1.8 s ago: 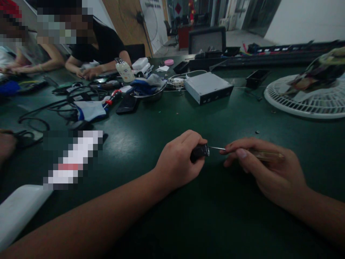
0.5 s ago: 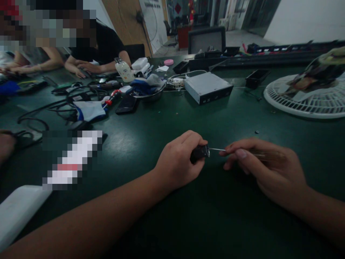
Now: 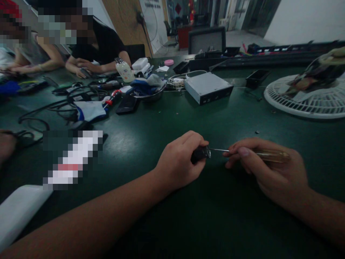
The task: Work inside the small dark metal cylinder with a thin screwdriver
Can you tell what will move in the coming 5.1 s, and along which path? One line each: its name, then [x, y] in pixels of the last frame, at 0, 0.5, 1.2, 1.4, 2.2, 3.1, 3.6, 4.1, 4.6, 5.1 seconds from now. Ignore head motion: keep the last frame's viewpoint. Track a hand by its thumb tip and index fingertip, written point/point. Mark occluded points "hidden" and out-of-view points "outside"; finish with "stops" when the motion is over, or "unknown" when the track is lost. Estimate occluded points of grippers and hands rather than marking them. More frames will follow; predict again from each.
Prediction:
small dark metal cylinder: [202, 153] [202, 153] [200, 152] [202, 154] [200, 149] [202, 152] [211, 160] [215, 166] [212, 155] [200, 152]
thin screwdriver with amber handle: [249, 153] [251, 156] [249, 157] [250, 157] [257, 142] [250, 141] [253, 138] [248, 141] [252, 141] [254, 152]
small round metal insert: hidden hidden hidden hidden [222, 165] [222, 158] [220, 158] hidden hidden hidden
left hand: [201, 156]/[207, 149] [200, 156]/[207, 150] [200, 155]/[206, 149] [202, 156]/[207, 151] [199, 153]/[206, 143] [201, 155]/[210, 146] [210, 164]/[221, 155] [216, 172]/[229, 160] [214, 163]/[218, 148] [203, 155]/[206, 142]
right hand: [236, 152]/[228, 154] [235, 153]/[227, 157] [235, 156]/[225, 157] [236, 156]/[227, 158] [246, 146]/[238, 145] [226, 166]/[242, 154] [225, 165]/[245, 157] [224, 168]/[239, 153] [239, 145]/[234, 142] [262, 146]/[241, 151]

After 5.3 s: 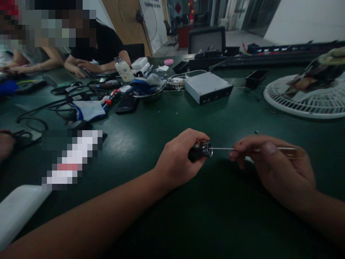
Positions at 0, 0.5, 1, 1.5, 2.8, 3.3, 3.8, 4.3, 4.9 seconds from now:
left hand: [203, 153]/[208, 142] [203, 155]/[209, 145] [203, 155]/[209, 146] [201, 155]/[208, 146] [201, 155]/[208, 148] stops
right hand: [260, 144]/[240, 150] [257, 142]/[238, 149] [255, 143]/[237, 151] [252, 145]/[235, 155] [253, 145]/[235, 155] [251, 147]/[233, 154] [256, 145]/[238, 155] [252, 141]/[237, 157] [254, 143]/[237, 155]

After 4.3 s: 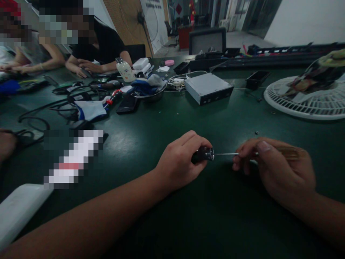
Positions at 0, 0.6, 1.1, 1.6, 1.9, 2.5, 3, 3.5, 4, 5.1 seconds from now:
small dark metal cylinder: [204, 155] [205, 155] [206, 155] [206, 154] [203, 152] [204, 147] [217, 162] [224, 176] [214, 154] [209, 149]
thin screwdriver with amber handle: [260, 154] [259, 152] [260, 157] [260, 156] [258, 147] [254, 137] [247, 139] [232, 152] [248, 144] [246, 153]
small round metal insert: hidden hidden [216, 154] [207, 137] [207, 137] hidden hidden hidden hidden hidden
left hand: [204, 156]/[210, 151] [205, 156]/[211, 150] [207, 157]/[213, 151] [206, 156]/[213, 150] [204, 155]/[209, 147] [202, 152]/[209, 141] [214, 163]/[227, 159] [224, 179]/[234, 178] [219, 162]/[221, 154] [215, 158]/[220, 142]
right hand: [254, 142]/[240, 157] [256, 143]/[239, 155] [253, 147]/[238, 161] [253, 148]/[238, 161] [259, 140]/[243, 148] [242, 139]/[237, 141] [230, 158]/[234, 147] [225, 175]/[226, 164] [225, 163]/[240, 153] [228, 167]/[237, 167]

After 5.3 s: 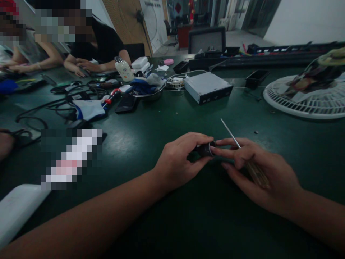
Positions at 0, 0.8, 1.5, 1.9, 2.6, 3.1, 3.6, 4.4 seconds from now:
small dark metal cylinder: [205, 149] [198, 150] [200, 154] [200, 154] [202, 155] stops
thin screwdriver with amber handle: [245, 153] [253, 154] [254, 158] [254, 158] [256, 154] [254, 156] [255, 159] [255, 159]
left hand: [211, 157]/[215, 142] [200, 154]/[206, 144] [200, 156]/[207, 149] [200, 156]/[207, 151] [201, 156]/[207, 152] [201, 156]/[207, 152] stops
right hand: [226, 171]/[234, 171] [250, 153]/[232, 153] [251, 153]/[234, 160] [249, 152]/[232, 159] [250, 149]/[234, 154] [250, 151]/[234, 157] [247, 152]/[232, 161] [247, 151]/[233, 162]

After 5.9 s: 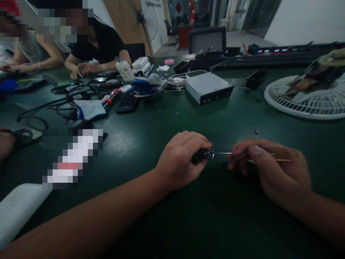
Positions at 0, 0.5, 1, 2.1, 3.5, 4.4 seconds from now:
thin screwdriver with amber handle: [255, 154] [256, 152] [258, 152] [256, 152] [263, 140] [248, 144]
left hand: [204, 155]/[208, 151] [201, 154]/[207, 151] [202, 155]/[208, 151] [202, 156]/[209, 152] [201, 155]/[210, 146] [204, 156]/[211, 144]
right hand: [246, 148]/[233, 155] [254, 146]/[238, 153] [252, 143]/[238, 153] [251, 145]/[237, 156] [255, 139]/[242, 137] [228, 159]/[234, 148]

